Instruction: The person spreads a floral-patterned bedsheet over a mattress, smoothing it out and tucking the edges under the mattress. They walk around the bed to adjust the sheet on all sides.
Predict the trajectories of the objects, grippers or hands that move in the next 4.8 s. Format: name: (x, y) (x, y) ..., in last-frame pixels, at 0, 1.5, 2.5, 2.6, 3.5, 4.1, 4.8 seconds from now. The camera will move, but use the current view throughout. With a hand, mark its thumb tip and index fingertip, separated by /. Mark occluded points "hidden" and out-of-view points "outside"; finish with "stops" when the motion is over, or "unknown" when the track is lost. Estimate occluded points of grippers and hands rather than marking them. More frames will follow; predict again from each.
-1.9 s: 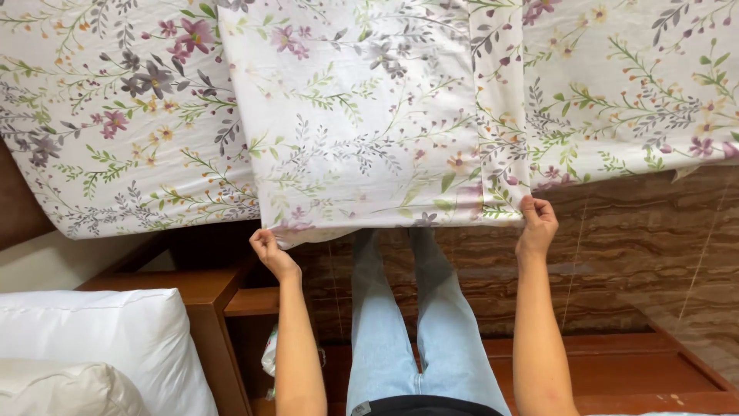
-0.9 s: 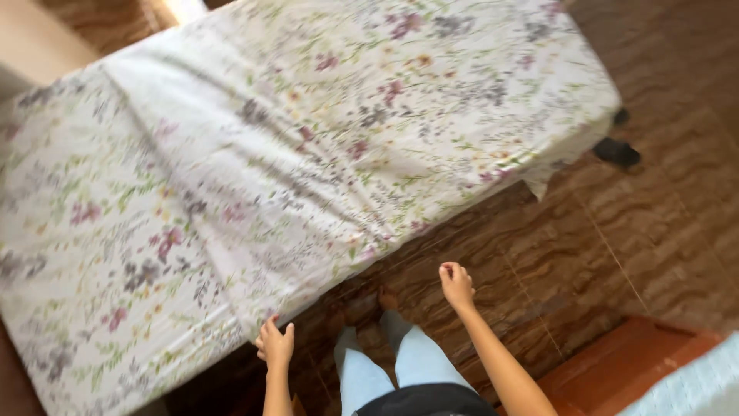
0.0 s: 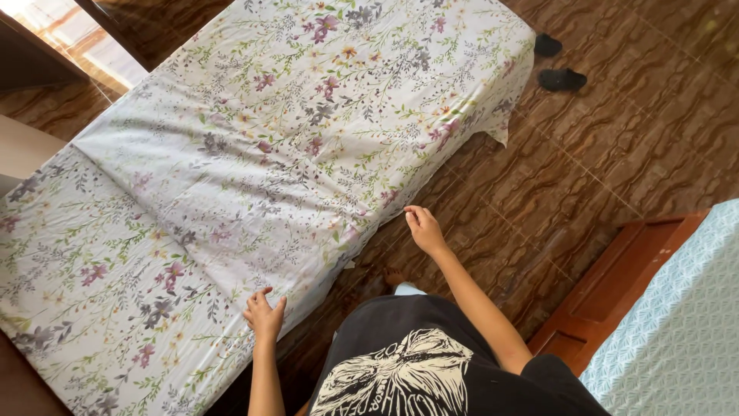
floral flat bedsheet: (312, 127) (298, 163) (285, 147) (289, 154) (313, 203) (319, 201) (326, 194)
left hand: (284, 298)/(271, 290) (275, 308)/(261, 297) (258, 318)/(255, 318) (261, 320)/(252, 324) (249, 346)/(251, 348) (257, 345)/(257, 359) (268, 352)/(270, 360)
right hand: (408, 213)/(404, 210) (378, 241)/(378, 231) (358, 230)/(361, 226) (362, 228)/(365, 224) (369, 222)/(376, 217) (370, 221)/(378, 221) (385, 224)/(390, 223)

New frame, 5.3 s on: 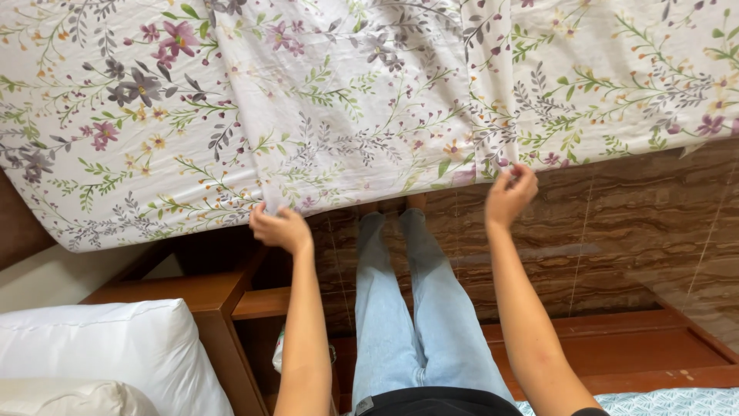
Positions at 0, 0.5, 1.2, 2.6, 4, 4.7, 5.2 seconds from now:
floral flat bedsheet: (473, 69) (460, 85) (470, 79) outside (508, 12) (517, 13) (434, 53)
left hand: (283, 210)/(266, 205) (364, 144)/(350, 120) (362, 145)/(347, 122) (462, 80)/(465, 63) (526, 104)/(519, 66) (453, 121)/(446, 89) (254, 145)/(235, 148)
right hand: (501, 172)/(510, 166) (378, 143)/(377, 117) (513, 143)/(532, 121) (486, 84)/(495, 80) (509, 166)/(502, 156) (507, 85)/(510, 65) (370, 99)/(367, 62)

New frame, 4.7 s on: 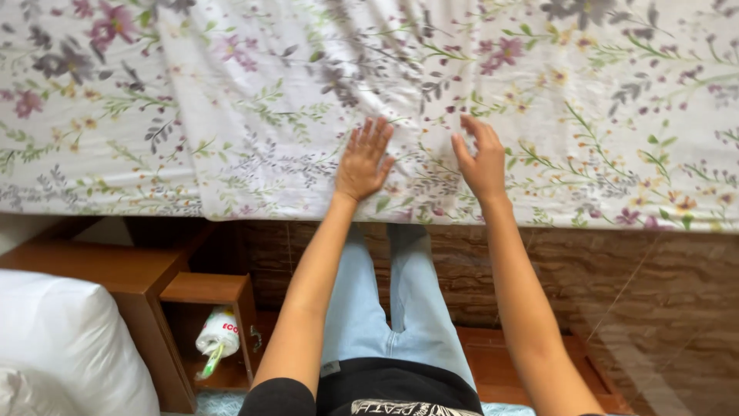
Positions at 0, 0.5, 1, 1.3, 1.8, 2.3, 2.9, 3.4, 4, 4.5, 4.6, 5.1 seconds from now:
floral flat bedsheet: (473, 69) (435, 88) (411, 87) (392, 98) (385, 102) (400, 112) (403, 116) (426, 132) (431, 118) (434, 120) (432, 112) (418, 86)
left hand: (394, 159)/(392, 128) (184, 141)/(165, 138) (193, 170)/(199, 172) (203, 196)/(201, 196) (219, 218)/(216, 218) (231, 217)/(231, 213) (179, 210)/(166, 203) (296, 142)/(292, 109) (306, 232)/(316, 209) (392, 161)/(397, 129) (388, 184)/(401, 158) (384, 232)/(402, 213)
right hand: (451, 138)/(458, 119) (317, 116)/(318, 78) (241, 113)/(226, 77) (168, 96)/(173, 50) (194, 211)/(175, 177) (199, 149)/(180, 116) (238, 248)/(220, 230) (291, 143)/(291, 103) (336, 230)/(319, 213) (401, 149)/(402, 115) (403, 174)/(397, 147) (408, 231)/(401, 211)

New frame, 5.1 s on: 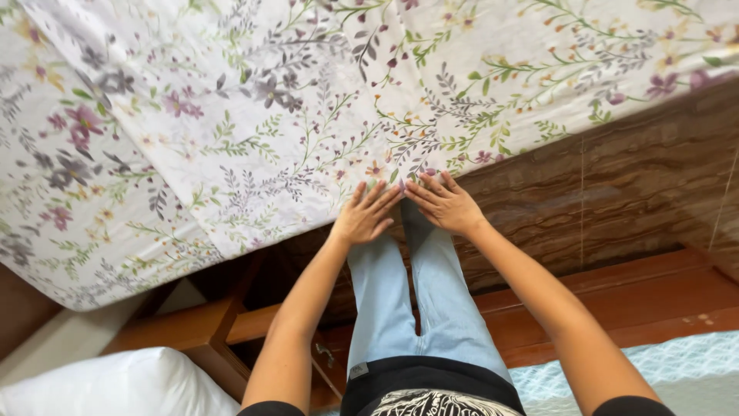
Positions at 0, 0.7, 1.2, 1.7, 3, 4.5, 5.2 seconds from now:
floral flat bedsheet: (381, 64) outside stops
left hand: (394, 219)/(404, 193) (385, 250)/(395, 224) (534, 290)/(566, 255) outside unknown
right hand: (418, 208)/(402, 191) (487, 266)/(491, 246) (695, 397)/(686, 354) outside unknown

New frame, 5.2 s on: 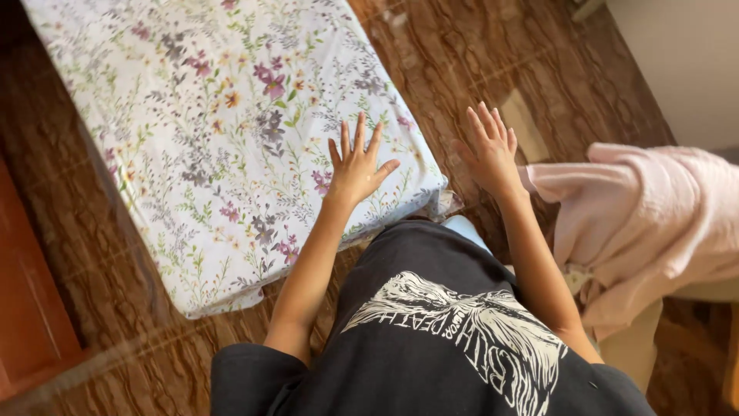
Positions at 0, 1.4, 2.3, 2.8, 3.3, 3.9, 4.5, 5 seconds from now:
floral flat bedsheet: (225, 121) (225, 121) (225, 121) (275, 91) (295, 75) (291, 69) (302, 87) (294, 56)
left hand: (397, 163)/(379, 125) outside outside outside outside outside outside outside
right hand: (453, 145)/(468, 110) outside outside outside outside outside outside outside

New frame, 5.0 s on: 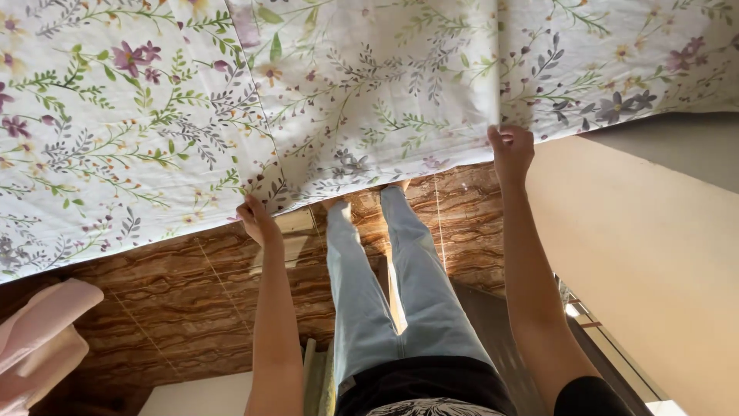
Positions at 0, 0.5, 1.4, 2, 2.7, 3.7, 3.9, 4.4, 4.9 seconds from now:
floral flat bedsheet: (242, 92) (241, 96) (246, 124) (246, 127) (260, 123) (258, 102) (239, 96) (207, 66) (215, 56)
left hand: (250, 197)/(258, 208) (247, 205)/(255, 213) (272, 211)/(255, 221) (253, 220)/(245, 221) (317, 139)/(296, 119) (318, 161)/(294, 141) (317, 174)/(291, 158) (275, 77)/(247, 54) (276, 86)/(249, 62)
right hand: (489, 129)/(503, 128) (498, 144)/(512, 133) (490, 160)/(509, 155) (504, 164)/(513, 155) (348, 141)/(348, 111) (508, 132)/(532, 110) (464, 109)/(493, 85) (279, 79)/(276, 41) (364, 52)/(365, 14)

